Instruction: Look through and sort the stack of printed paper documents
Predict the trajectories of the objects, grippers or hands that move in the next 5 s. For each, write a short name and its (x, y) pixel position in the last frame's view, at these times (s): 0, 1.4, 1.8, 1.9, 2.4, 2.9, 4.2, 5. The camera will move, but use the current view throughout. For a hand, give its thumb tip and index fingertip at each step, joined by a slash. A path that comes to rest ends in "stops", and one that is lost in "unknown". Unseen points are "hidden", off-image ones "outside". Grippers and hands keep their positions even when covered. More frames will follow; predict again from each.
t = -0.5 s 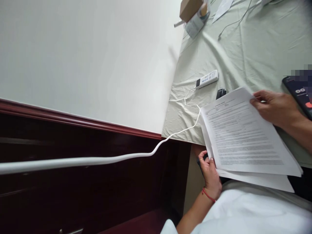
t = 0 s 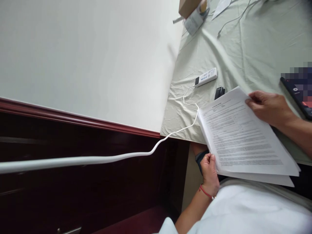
stack of printed paper documents: (241, 138) (243, 136) (242, 133) (241, 131) (239, 135) (241, 138) (242, 140) (241, 136)
left hand: (213, 154)/(214, 156) (213, 155)/(212, 158) (206, 154)/(207, 159) (206, 154)/(206, 159) (205, 152)/(211, 156) (210, 154)/(209, 159) (215, 155)/(212, 159) (211, 154)/(206, 151)
right hand: (248, 103)/(246, 101) (246, 101)/(249, 103) (255, 98)/(258, 98) (258, 96)/(261, 97) (252, 101)/(257, 101) (250, 100)/(251, 100) (249, 100)/(247, 99) (252, 98)/(250, 97)

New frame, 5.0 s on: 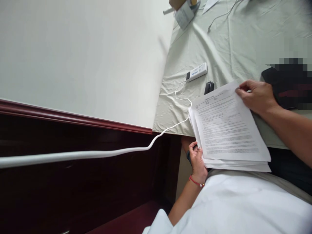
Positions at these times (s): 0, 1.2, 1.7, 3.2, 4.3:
stack of printed paper documents: (228, 127) (228, 133) (227, 136) (210, 67) (224, 86)
left hand: (202, 146)/(196, 143) (205, 140)/(207, 138) (205, 137)/(208, 136) (193, 113)/(196, 109) unknown
right hand: (238, 91)/(236, 90) (227, 100)/(226, 94) (219, 104)/(220, 96) (222, 97)/(226, 80) (224, 111)/(224, 102)

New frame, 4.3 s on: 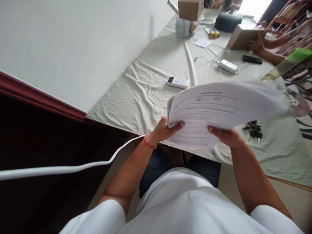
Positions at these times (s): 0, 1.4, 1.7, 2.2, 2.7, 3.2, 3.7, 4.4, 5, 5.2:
stack of printed paper documents: (212, 110) (202, 110) (205, 116) (186, 138) (187, 143) (192, 143) (193, 139) stops
right hand: (206, 129)/(204, 122) (208, 128)/(207, 119) (207, 131)/(205, 123) (203, 136)/(198, 139) (199, 138)/(198, 145) (205, 138)/(205, 144) (210, 131)/(208, 131) (176, 97)/(177, 96) (179, 101)/(176, 100) (180, 101)/(177, 99)

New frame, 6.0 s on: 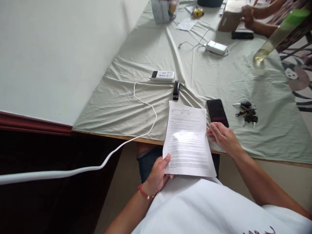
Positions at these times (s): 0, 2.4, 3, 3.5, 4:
stack of printed paper documents: (188, 140) (187, 130) (190, 129) (189, 130) (179, 124)
left hand: (174, 154)/(178, 159) (163, 159)/(171, 150) (150, 153)/(156, 151) unknown
right hand: (212, 126)/(211, 127) (202, 125)/(201, 126) (209, 127)/(207, 128) (207, 127)/(206, 128) (195, 117)/(195, 119)

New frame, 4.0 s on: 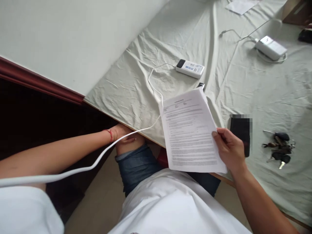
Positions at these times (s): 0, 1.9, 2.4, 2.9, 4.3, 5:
stack of printed paper documents: (191, 133) (184, 131) (185, 128) (185, 130) stops
left hand: (135, 137)/(140, 132) (132, 137)/(132, 137) (130, 138)/(133, 137) (132, 139)/(136, 135) (131, 138)/(134, 136) (131, 139)/(134, 135)
right hand: (213, 134)/(211, 134) (209, 112)/(206, 111) (205, 117)/(201, 120) (201, 112)/(200, 112) (203, 114)/(200, 109) (200, 118)/(195, 119)

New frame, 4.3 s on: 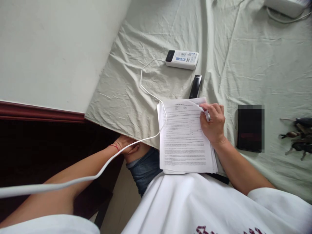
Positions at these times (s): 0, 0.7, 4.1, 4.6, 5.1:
right hand: (204, 113)/(199, 107) (200, 120)/(194, 123) (205, 111)/(199, 109) (199, 112)/(200, 104) (198, 120)/(193, 121)

